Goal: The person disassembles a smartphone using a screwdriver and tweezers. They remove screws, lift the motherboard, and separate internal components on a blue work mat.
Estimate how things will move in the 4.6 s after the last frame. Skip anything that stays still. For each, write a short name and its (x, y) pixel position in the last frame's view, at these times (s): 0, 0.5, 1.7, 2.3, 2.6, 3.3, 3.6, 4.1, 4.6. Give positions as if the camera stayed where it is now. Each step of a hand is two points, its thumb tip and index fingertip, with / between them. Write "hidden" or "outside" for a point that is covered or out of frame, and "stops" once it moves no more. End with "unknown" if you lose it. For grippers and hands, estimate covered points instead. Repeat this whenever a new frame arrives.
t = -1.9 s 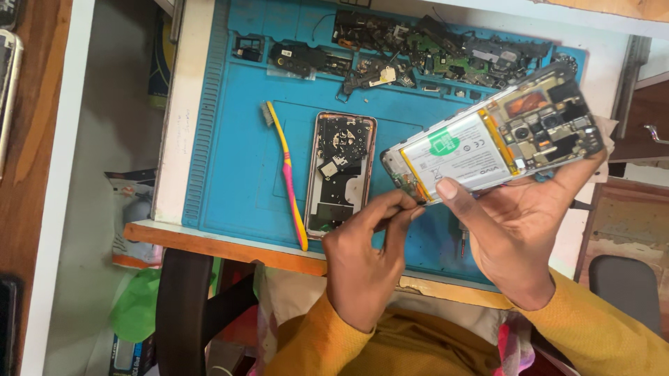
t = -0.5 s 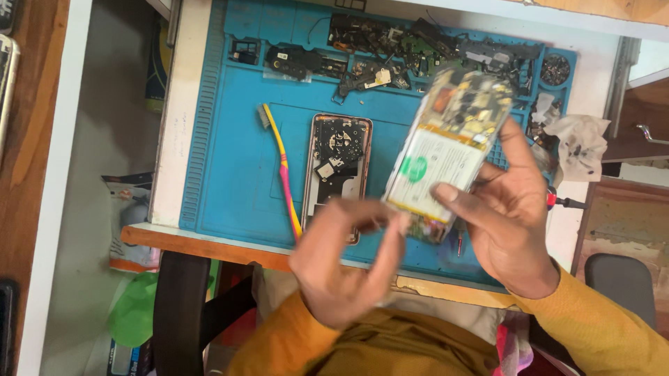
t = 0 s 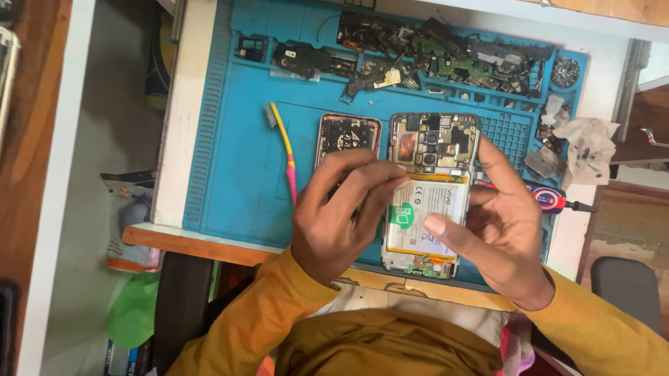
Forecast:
opened smartphone with exposed battery and motherboard: (429, 194) (423, 198) (410, 203) (405, 202) (400, 205) (398, 204) (413, 199) (408, 198) (391, 199)
left hand: (396, 178)/(393, 168) (375, 190)/(396, 169) (390, 210)/(400, 173) (384, 210)/(396, 174) (393, 223)/(395, 174) (388, 205)/(399, 170) (399, 216)/(406, 184) (414, 203)/(393, 128) (401, 202)/(390, 133)
right hand: (434, 223)/(463, 126) (427, 227)/(458, 130) (410, 231)/(441, 141) (407, 229)/(439, 144) (406, 234)/(435, 149) (405, 233)/(431, 148) (421, 227)/(442, 139) (422, 229)/(445, 133) (466, 191)/(492, 194)

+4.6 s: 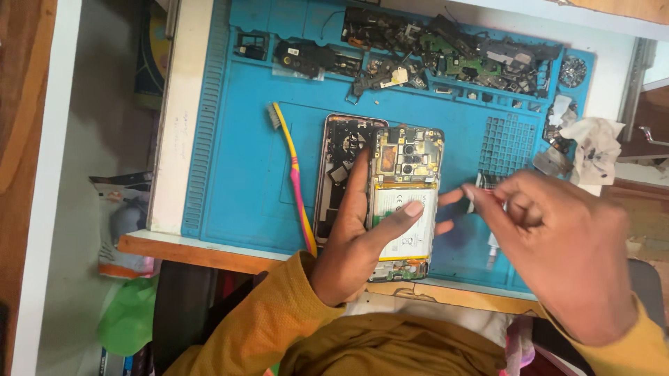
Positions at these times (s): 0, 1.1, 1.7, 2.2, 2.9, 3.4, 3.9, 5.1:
opened smartphone with exposed battery and motherboard: (402, 204) (425, 227) (422, 223) (423, 227) (426, 233) (416, 223) (420, 223) (411, 220)
silver precision screwdriver: (492, 238) (544, 147) (544, 157) (544, 159) (537, 168) (517, 159) (531, 159) (547, 135)
left hand: (415, 207)/(401, 135) (441, 229)/(435, 173) (443, 220)/(433, 166) (442, 224)/(424, 161) (449, 227)/(437, 169) (433, 213)/(418, 156) (436, 215)/(424, 157) (427, 208)/(412, 153)
right hand: (477, 195)/(503, 197) (526, 155)/(616, 96) (514, 165)/(611, 119) (522, 163)/(613, 115) (506, 177)/(578, 122) (553, 162)/(556, 113) (554, 152)/(576, 109) (552, 144)/(592, 85)

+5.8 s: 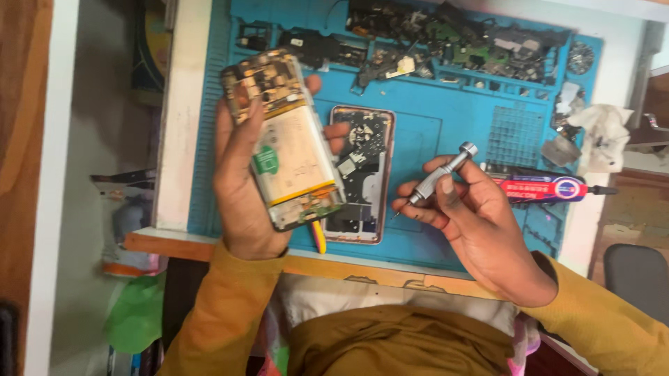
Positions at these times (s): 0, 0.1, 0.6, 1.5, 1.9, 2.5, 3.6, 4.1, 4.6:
opened smartphone with exposed battery and motherboard: (283, 140) (295, 143) (301, 146) (303, 147) (268, 134) (277, 140) (390, 204) (393, 206) (388, 199)
silver precision screwdriver: (439, 176) (437, 179) (444, 169) (450, 161) (400, 111) (440, 99) (456, 137) (419, 182) (440, 153)
left hand: (253, 111)/(270, 76) (262, 110)/(287, 83) (273, 111)/(293, 87) (284, 108)/(296, 86) (233, 96)/(245, 79) (252, 106)/(258, 85) (398, 202)/(385, 128) (402, 200)/(375, 131) (393, 204)/(372, 126)
right hand: (444, 182)/(427, 173) (438, 181)/(423, 175) (448, 170)/(432, 161) (445, 174)/(440, 149) (382, 136)/(389, 103) (410, 114)/(431, 89) (434, 148)/(505, 86) (407, 189)/(442, 163) (468, 142)/(478, 97)

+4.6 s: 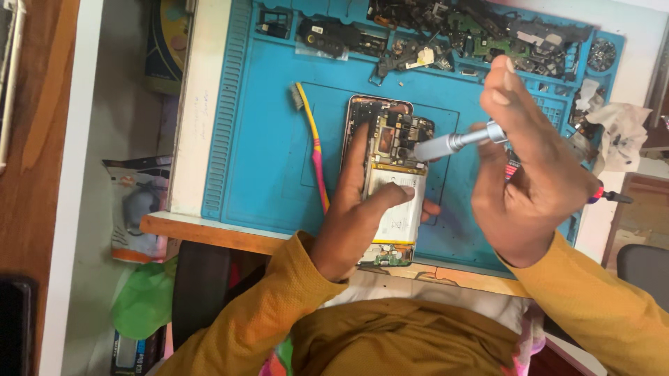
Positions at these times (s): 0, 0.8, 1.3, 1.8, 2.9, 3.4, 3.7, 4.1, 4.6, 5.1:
opened smartphone with exposed battery and motherboard: (396, 189) (395, 180) (284, 124) (296, 126) (436, 197) (427, 196) (424, 199) (416, 200) (418, 195) (424, 194)
silver precision screwdriver: (456, 142) (490, 105) (419, 115) (419, 105) (521, 225) (513, 231) (510, 233) (500, 234) (503, 221) (506, 220)
left hand: (402, 193)/(382, 115) (403, 185)/(384, 104) (276, 104)/(272, 52) (288, 104)/(285, 55) (386, 169)/(388, 121) (391, 183)/(383, 119) (389, 186)/(376, 122) (384, 183)/(367, 122) (387, 166)/(376, 123) (377, 163)/(382, 122)
right hand: (483, 133)/(499, 87) (488, 117)/(498, 72) (416, 122)/(416, 102) (422, 108)/(428, 91) (444, 233)/(500, 245) (436, 238)/(486, 249) (433, 239)/(484, 252) (426, 240)/(474, 252) (433, 234)/(477, 241) (438, 234)/(485, 239)

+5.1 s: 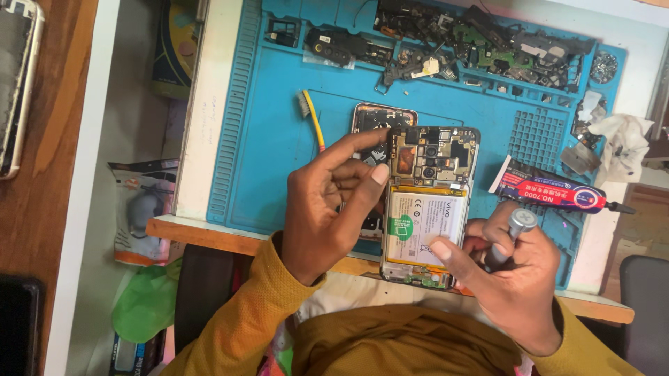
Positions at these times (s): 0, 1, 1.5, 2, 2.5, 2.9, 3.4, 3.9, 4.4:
opened smartphone with exposed battery and motherboard: (429, 208) (435, 203) (370, 176) (374, 188) (377, 191) (383, 200) (389, 204) (389, 212) (403, 225)
silver precision screwdriver: (511, 235) (480, 215) (466, 205) (448, 246) stops
long metal tweezers: hidden hidden hidden hidden (560, 250) (582, 223) (594, 228) (650, 229) (589, 176)
left hand: (382, 177)/(387, 136) (429, 209)/(363, 118) (344, 148)/(366, 114) (372, 164)/(372, 124) (382, 169)/(376, 130) (392, 177)/(388, 134) (393, 180)/(395, 136) (405, 194)/(403, 148) (424, 211)/(419, 161)
right hand: (443, 247)/(491, 253) (456, 242)/(508, 258) (462, 213)/(467, 192) (625, 169)/(633, 174) (567, 241)/(583, 235) (593, 223)/(599, 206) (597, 216)/(605, 202) (626, 220)/(631, 211) (575, 187)/(581, 174)

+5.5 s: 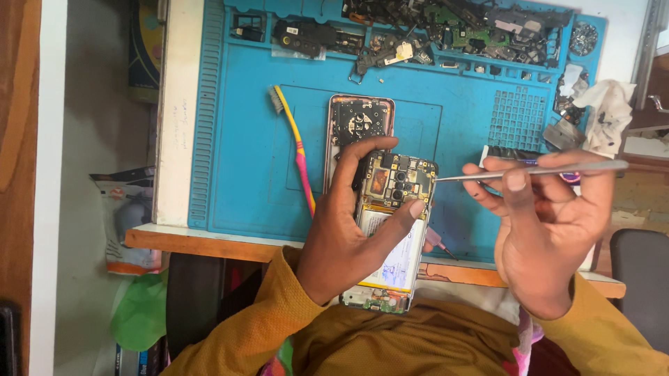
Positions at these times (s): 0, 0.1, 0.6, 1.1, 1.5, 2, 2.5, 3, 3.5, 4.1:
opened smartphone with exposed battery and motherboard: (390, 231) (390, 234) (391, 243) (391, 244) (392, 240) (390, 237) (385, 243) (385, 244) (389, 240) (393, 232)
long metal tweezers: (531, 172) (536, 180) (529, 178) (520, 178) (516, 176) (510, 178) (533, 236) (557, 168) (530, 191) (540, 204)
left hand: (417, 211)/(393, 147) (418, 209)/(395, 144) (413, 211)/(398, 152) (412, 208)/(398, 156) (412, 211)/(398, 159) (409, 200)/(394, 149) (414, 201)/(387, 163) (437, 244)/(394, 169) (409, 212)/(401, 165) (417, 226)/(399, 159)
right hand: (515, 175)/(544, 165) (514, 176)/(547, 171) (516, 177)/(543, 171) (511, 178)/(533, 173) (509, 181)/(526, 170) (506, 183)/(521, 155) (506, 231)/(526, 213) (528, 183)/(562, 152) (489, 204)/(532, 161) (500, 202)/(566, 171)

